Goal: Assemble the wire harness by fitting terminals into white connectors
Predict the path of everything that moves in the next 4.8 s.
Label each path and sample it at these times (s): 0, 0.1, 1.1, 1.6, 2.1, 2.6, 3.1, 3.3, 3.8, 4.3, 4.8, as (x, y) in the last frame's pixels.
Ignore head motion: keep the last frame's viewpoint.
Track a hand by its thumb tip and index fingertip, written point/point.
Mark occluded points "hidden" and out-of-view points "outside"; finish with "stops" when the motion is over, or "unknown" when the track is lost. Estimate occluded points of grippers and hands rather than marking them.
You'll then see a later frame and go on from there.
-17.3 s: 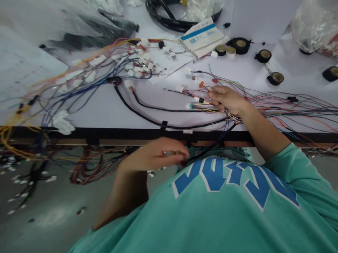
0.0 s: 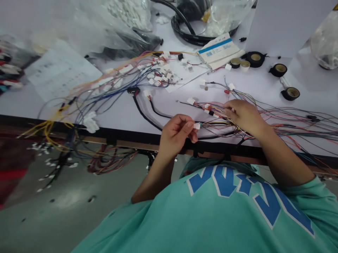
multicolored wire harness: (238, 127) (236, 127) (241, 128) (243, 128) (242, 129) (240, 129) (240, 130) (238, 130) (240, 128) (244, 130) (245, 133)
flat white connector: (197, 126) (197, 126) (203, 121) (211, 116) (208, 119) (207, 128) (212, 166) (221, 175) (212, 154) (210, 129) hidden
left hand: (197, 122)/(192, 124) (197, 121)/(192, 123) (202, 115)/(200, 117) (217, 105)/(214, 104) (214, 110)/(208, 106) (207, 123)/(212, 109) (218, 176)/(227, 174) (224, 184)/(233, 186) (212, 154)/(216, 154) (210, 123)/(210, 124) (233, 84)/(224, 93)
right hand: (223, 110)/(222, 113) (219, 113)/(221, 115) (223, 111)/(225, 113) (227, 112)/(222, 115) (244, 124)/(239, 122) (257, 92)/(255, 89) (211, 103)/(199, 90) (192, 122)/(182, 113) (214, 118)/(216, 113) (222, 103)/(225, 104) (229, 104)/(223, 111)

